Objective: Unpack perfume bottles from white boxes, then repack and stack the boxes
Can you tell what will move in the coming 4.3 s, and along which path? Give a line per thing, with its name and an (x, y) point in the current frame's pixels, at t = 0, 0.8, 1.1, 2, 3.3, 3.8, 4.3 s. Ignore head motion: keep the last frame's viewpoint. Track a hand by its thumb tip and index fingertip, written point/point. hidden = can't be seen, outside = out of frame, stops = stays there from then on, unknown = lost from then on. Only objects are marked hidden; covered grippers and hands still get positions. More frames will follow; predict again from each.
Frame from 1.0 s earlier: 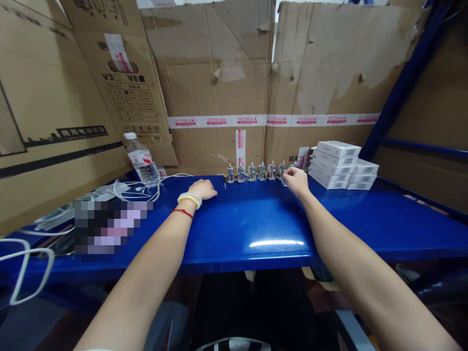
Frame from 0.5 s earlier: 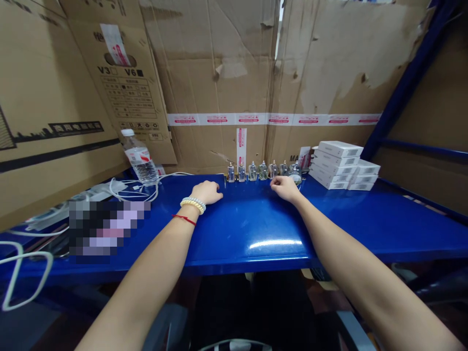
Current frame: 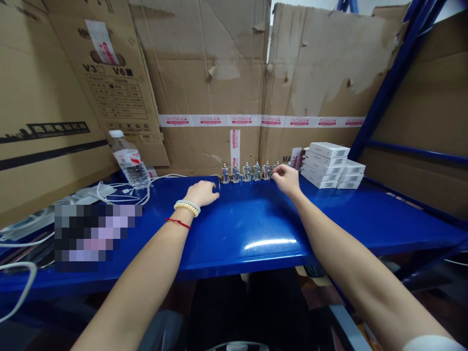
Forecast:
white perfume box: (329, 150) (332, 139) (238, 145) (233, 175) (195, 170) (215, 181) (217, 182)
left hand: (217, 193)/(215, 188) (222, 187)/(220, 184) (214, 157)/(221, 162) (243, 185)/(227, 177) (206, 169)/(192, 162) (223, 182)/(214, 169) (224, 183)/(218, 172)
right hand: (276, 174)/(274, 173) (322, 150)/(353, 136) (243, 166)/(263, 133) (228, 198)/(240, 159) (254, 180)/(247, 175) (304, 162)/(302, 160) (293, 177)/(290, 171)

